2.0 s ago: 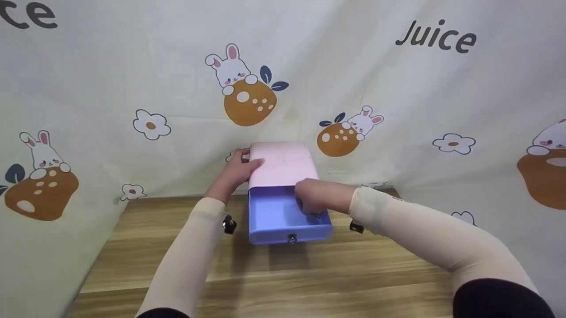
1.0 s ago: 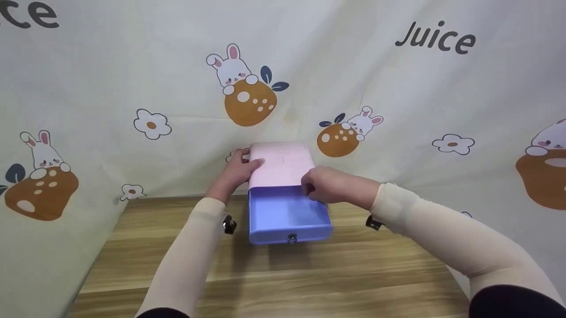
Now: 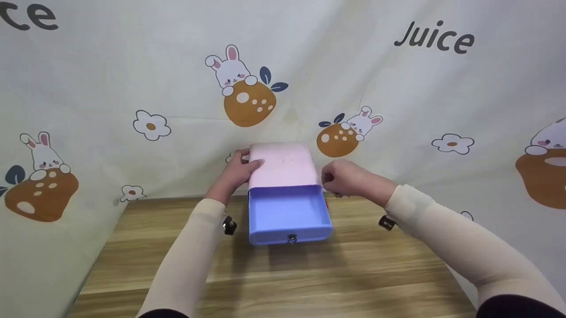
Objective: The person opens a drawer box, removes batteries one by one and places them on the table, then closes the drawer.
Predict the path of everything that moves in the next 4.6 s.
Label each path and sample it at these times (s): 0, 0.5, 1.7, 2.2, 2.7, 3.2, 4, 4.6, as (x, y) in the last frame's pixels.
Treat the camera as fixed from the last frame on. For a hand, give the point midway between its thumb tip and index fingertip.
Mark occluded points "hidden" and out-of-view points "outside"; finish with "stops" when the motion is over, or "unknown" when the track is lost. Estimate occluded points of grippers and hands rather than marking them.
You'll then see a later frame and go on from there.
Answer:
orange and black battery: (339, 194) (343, 190) (345, 182) (343, 182) (341, 183) hidden hidden hidden
right hand: (323, 189) (330, 186) (332, 177) (332, 176) (332, 177) (330, 181) (328, 190) (328, 194)

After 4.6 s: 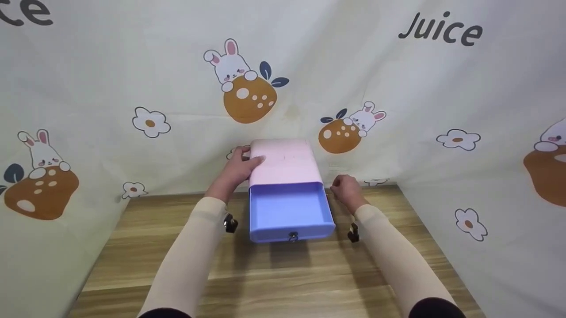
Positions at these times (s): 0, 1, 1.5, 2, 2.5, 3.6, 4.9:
right hand: (330, 191) (330, 196) (330, 197) (327, 196) (327, 196) (331, 194) (336, 205)

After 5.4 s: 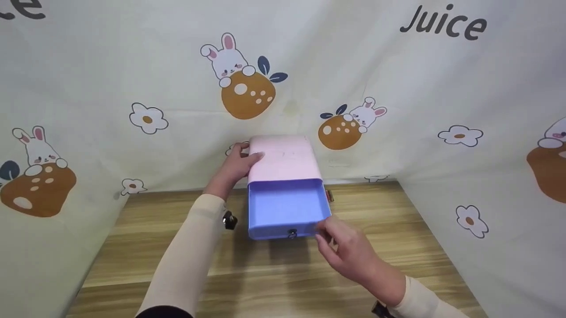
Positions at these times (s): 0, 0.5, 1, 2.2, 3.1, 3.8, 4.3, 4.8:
right hand: (314, 237) (293, 250) (290, 251) (290, 247) (290, 246) (289, 245) (290, 243) (290, 241)

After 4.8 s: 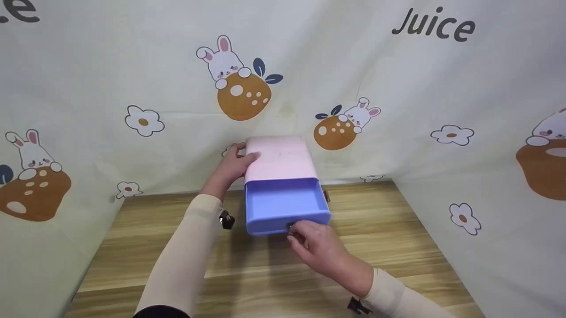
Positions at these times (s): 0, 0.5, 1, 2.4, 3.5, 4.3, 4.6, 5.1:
blue plastic drawer: (287, 206) (286, 204) (286, 202) (285, 199) (284, 196) (283, 193) stops
right hand: (288, 241) (286, 236) (285, 234) (282, 226) (281, 220) (279, 212) stops

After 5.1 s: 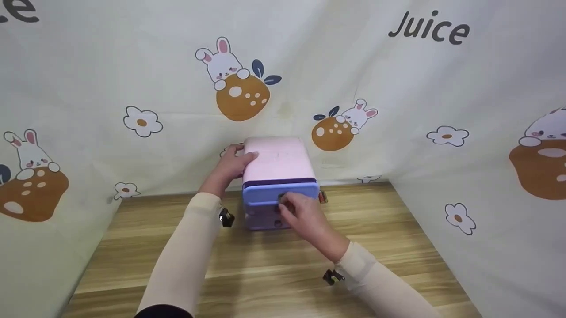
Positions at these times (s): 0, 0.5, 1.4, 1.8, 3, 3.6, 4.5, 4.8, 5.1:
right hand: (277, 208) (277, 206) (276, 204) (276, 203) (275, 200) (277, 200) (275, 223) stops

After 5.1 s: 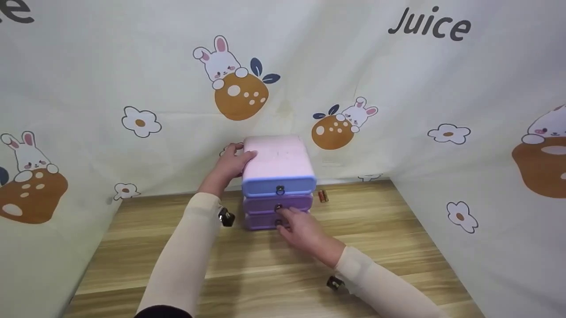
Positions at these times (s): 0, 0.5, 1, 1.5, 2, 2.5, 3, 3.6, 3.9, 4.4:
right hand: (274, 222) (274, 223) (275, 223) (276, 226) (276, 229) (277, 230) (279, 230) (279, 230) stops

